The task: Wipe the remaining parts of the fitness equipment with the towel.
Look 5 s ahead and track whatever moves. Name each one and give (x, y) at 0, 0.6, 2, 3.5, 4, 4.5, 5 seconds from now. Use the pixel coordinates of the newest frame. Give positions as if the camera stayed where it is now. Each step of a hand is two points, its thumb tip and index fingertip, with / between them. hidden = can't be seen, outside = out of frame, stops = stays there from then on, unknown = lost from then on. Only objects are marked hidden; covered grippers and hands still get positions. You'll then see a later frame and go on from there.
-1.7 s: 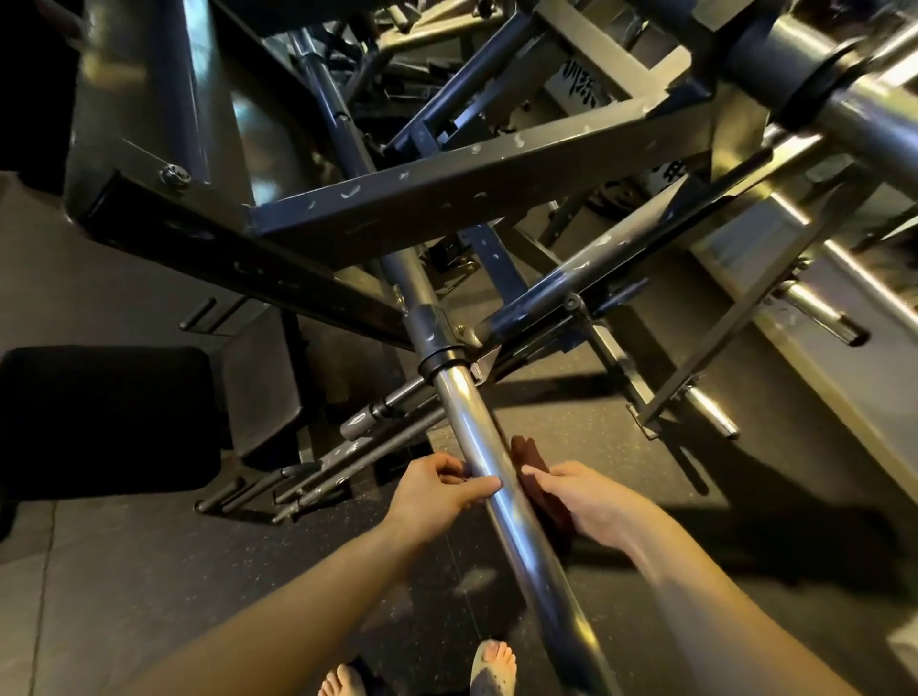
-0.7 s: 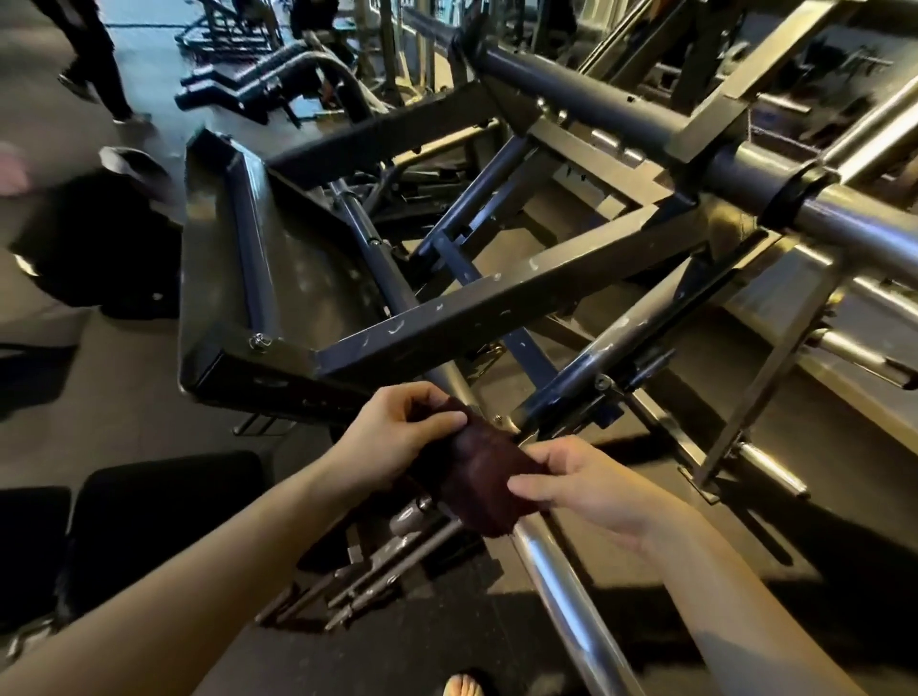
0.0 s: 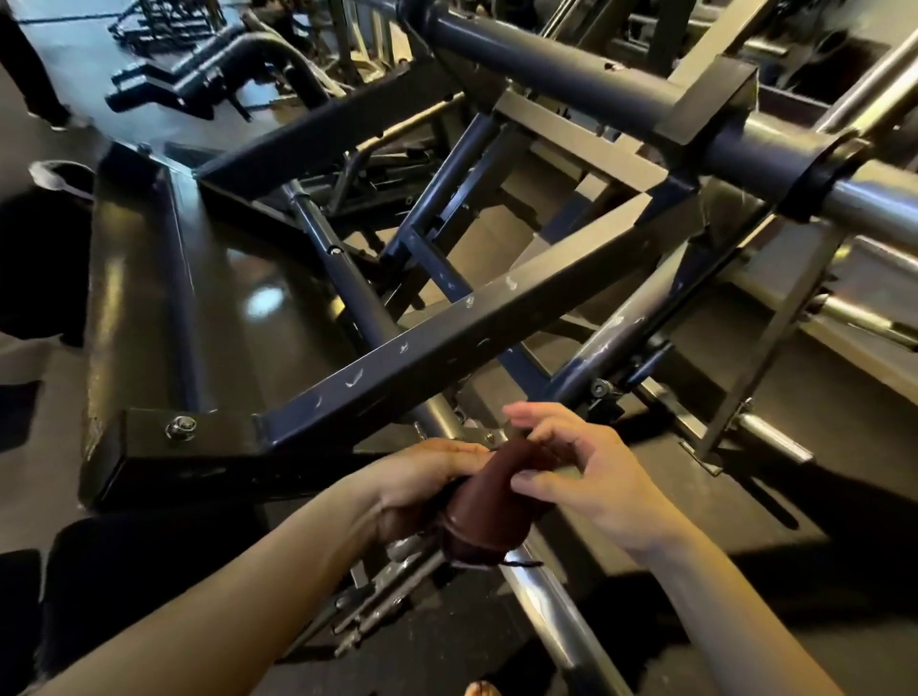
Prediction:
dark red towel: (491, 502) (530, 440) (632, 272) (534, 337) (492, 360) (392, 417) (272, 465)
left hand: (506, 467)/(515, 476) (516, 458)/(515, 439) (560, 273)/(551, 252) (429, 347)/(450, 318) (318, 422)/(350, 370) (269, 421)/(298, 374) (165, 457)/(173, 419)
right hand: (511, 480)/(510, 458) (539, 436)/(532, 428) (635, 259)/(644, 258) (534, 329)/(535, 326) (500, 342)/(500, 340) (381, 414)/(382, 410) (268, 473)/(272, 464)

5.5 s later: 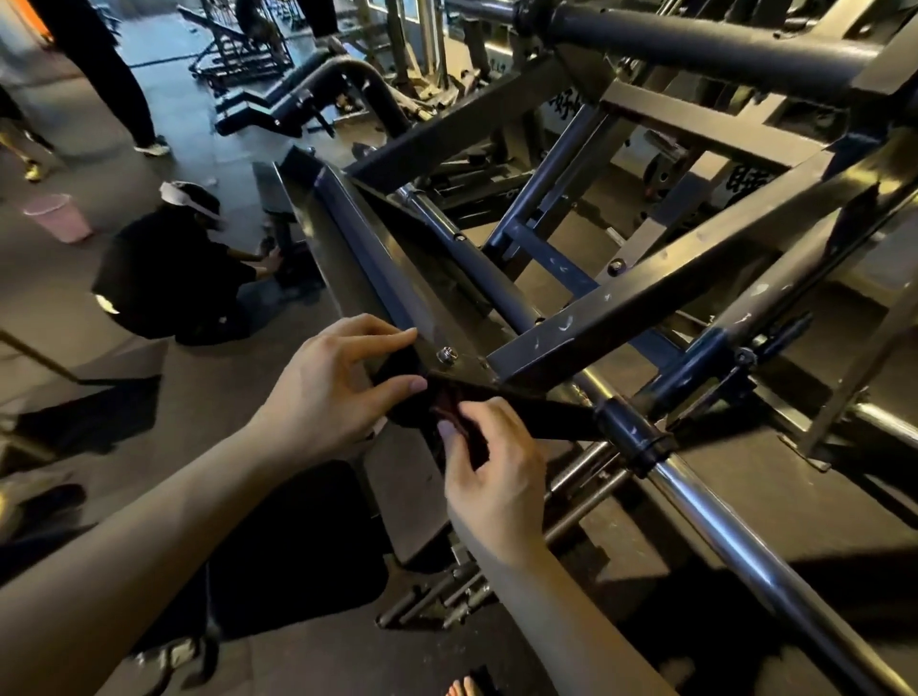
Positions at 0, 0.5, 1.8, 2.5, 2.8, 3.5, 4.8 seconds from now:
dark red towel: (452, 419) (434, 416) (489, 427) (460, 416) (470, 426) (568, 433) (565, 449)
left hand: (422, 379)/(420, 327) (414, 378)/(422, 333) (410, 379)/(425, 329) (411, 377)/(424, 328) (393, 359)/(421, 335) (516, 375)/(518, 353) (523, 373)/(522, 344)
right hand: (449, 418)/(457, 412) (432, 418)/(438, 415) (494, 431)/(493, 423) (461, 397)/(463, 397) (464, 419)/(469, 416) (572, 425)/(573, 423) (580, 422)/(576, 428)

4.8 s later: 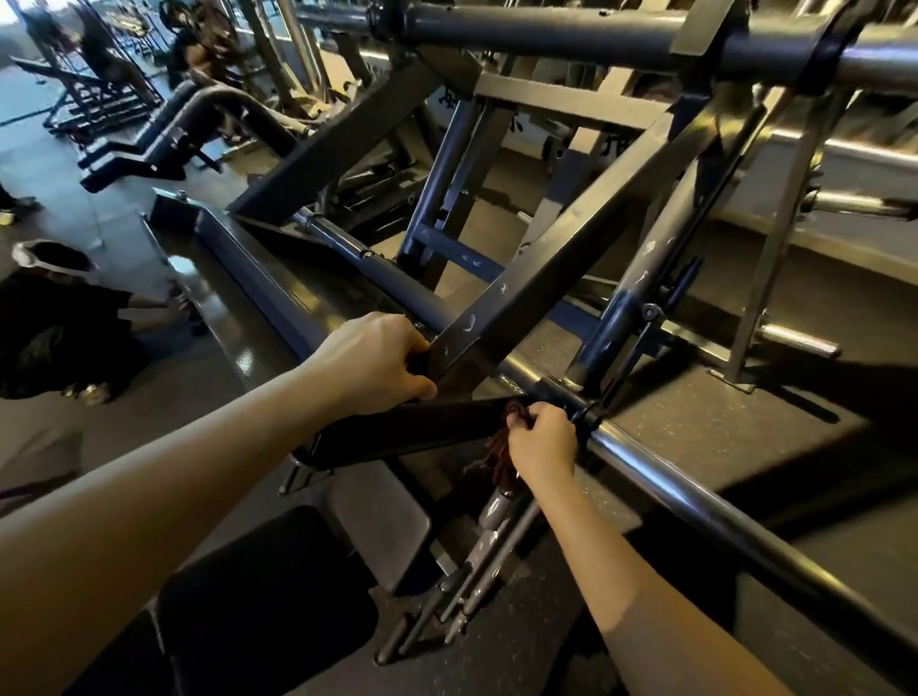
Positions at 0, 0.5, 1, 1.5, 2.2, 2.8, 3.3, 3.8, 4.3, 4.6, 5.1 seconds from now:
dark red towel: (506, 441) (554, 417) (566, 374) (565, 373) (582, 308) (438, 345) (450, 324) (478, 309) (551, 234) (563, 217) (583, 200)
left hand: (439, 382)/(434, 352) (534, 407)/(533, 397) (556, 416)/(550, 415) (560, 423)/(551, 415) (536, 393)/(541, 369) (383, 410)/(361, 387) (361, 409)/(352, 385) (431, 319)/(428, 306) (525, 273)/(518, 246) (529, 263)/(524, 238) (566, 243)/(560, 219)
right hand: (515, 410)/(512, 418) (566, 435)/(551, 415) (569, 377)/(568, 372) (558, 369)/(565, 377) (576, 320)/(596, 304) (426, 394)/(424, 366) (458, 352)/(438, 323) (480, 323)/(460, 300) (556, 248)/(539, 224) (560, 229)/(546, 208) (582, 214)/(569, 194)

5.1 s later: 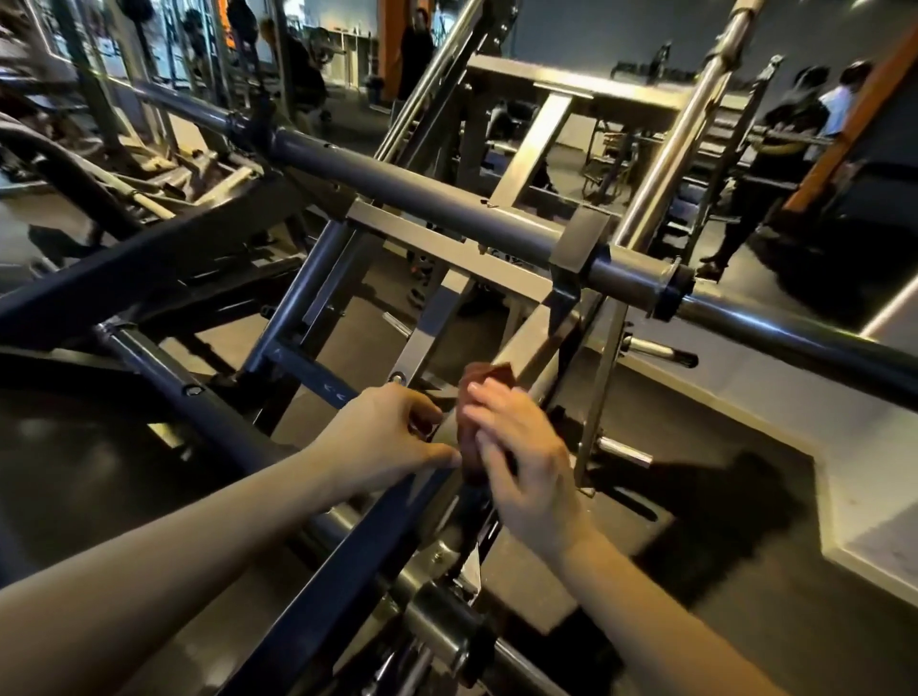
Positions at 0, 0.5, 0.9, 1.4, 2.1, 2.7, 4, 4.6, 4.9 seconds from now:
dark red towel: (480, 409) (519, 359) (542, 320) (476, 414) (372, 338) (391, 320) (355, 309) (369, 302) (365, 296)
left hand: (464, 462)/(453, 418) (485, 438)/(477, 394) (485, 436)/(477, 392) (460, 446)/(458, 367) (337, 297)/(344, 298) (356, 300)/(347, 274) (330, 277)/(340, 299) (344, 293)/(334, 279) (342, 295)/(340, 287)
right hand: (481, 427)/(465, 398) (520, 367)/(509, 342) (548, 320)/(537, 304) (489, 378)/(460, 392) (402, 318)/(387, 311) (393, 284)/(377, 286) (369, 264)/(360, 273) (380, 271)/(375, 274) (368, 266)/(384, 275)

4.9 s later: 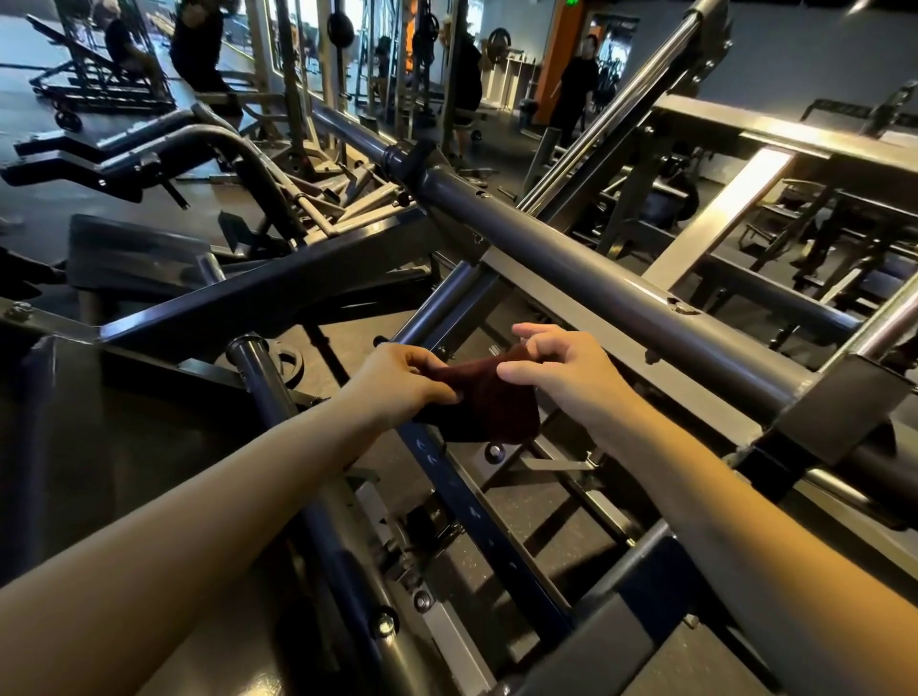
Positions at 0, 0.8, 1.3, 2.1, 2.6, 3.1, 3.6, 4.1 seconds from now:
dark red towel: (485, 400) (429, 382) (451, 420) (454, 447) (409, 392) (405, 386) (403, 427) (385, 408)
left hand: (458, 392)/(456, 380) (434, 382)/(430, 369) (426, 450)/(403, 416) (433, 459)/(398, 405) (431, 461)/(398, 406) (432, 461)/(400, 406) (358, 418)/(341, 383) (328, 418)/(289, 376)
right hand: (497, 366)/(514, 379) (423, 361)/(435, 365) (446, 422)/(450, 417) (445, 445)/(438, 440) (406, 395)/(399, 392) (399, 388)/(395, 382) (410, 433)/(405, 429) (395, 419)/(385, 413)

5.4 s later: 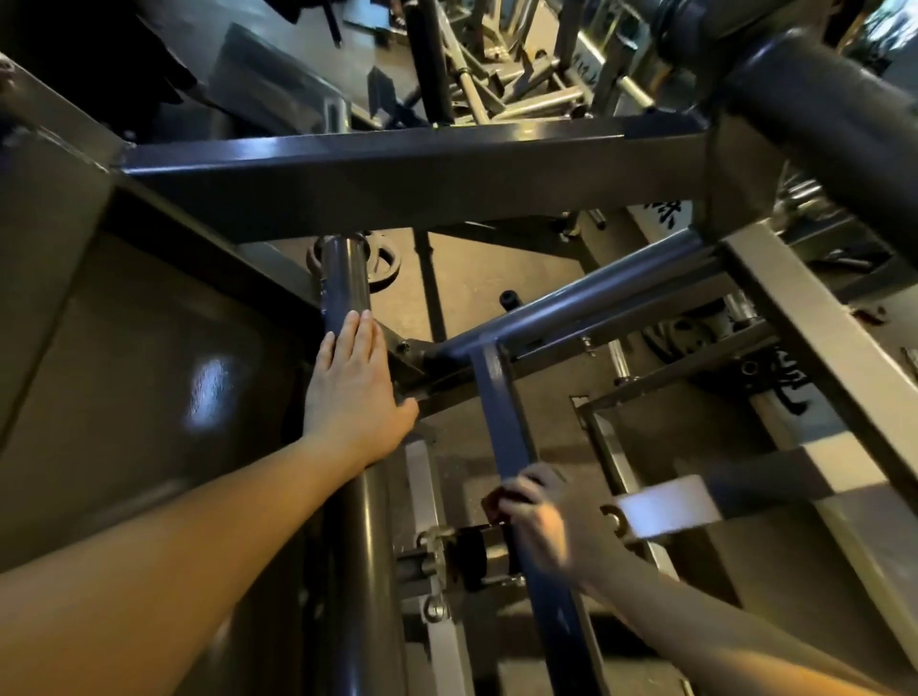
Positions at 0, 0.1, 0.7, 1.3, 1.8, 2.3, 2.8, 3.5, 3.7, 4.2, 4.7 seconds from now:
dark red towel: (503, 501) (524, 550) (538, 580) (533, 635) (512, 500) (529, 578) (547, 597) (559, 509) (603, 624) (586, 576) (652, 672)
left hand: (417, 388)/(377, 312) (427, 419)/(394, 341) (437, 587)/(435, 505) (434, 586)/(432, 509) (428, 584)/(430, 509) outside/(478, 613) outside/(474, 612) outside/(458, 620) outside/(456, 625) outside/(467, 623) outside/(483, 601)
right hand: (512, 516)/(505, 506) (533, 562)/(521, 556) (567, 608)/(539, 587) (545, 651)/(520, 627) (522, 511)/(510, 482) (558, 654)/(533, 619) (557, 619)/(541, 586) (550, 508)/(550, 482) (583, 606)/(585, 581) (570, 559)/(571, 537) (634, 616)/(627, 580)

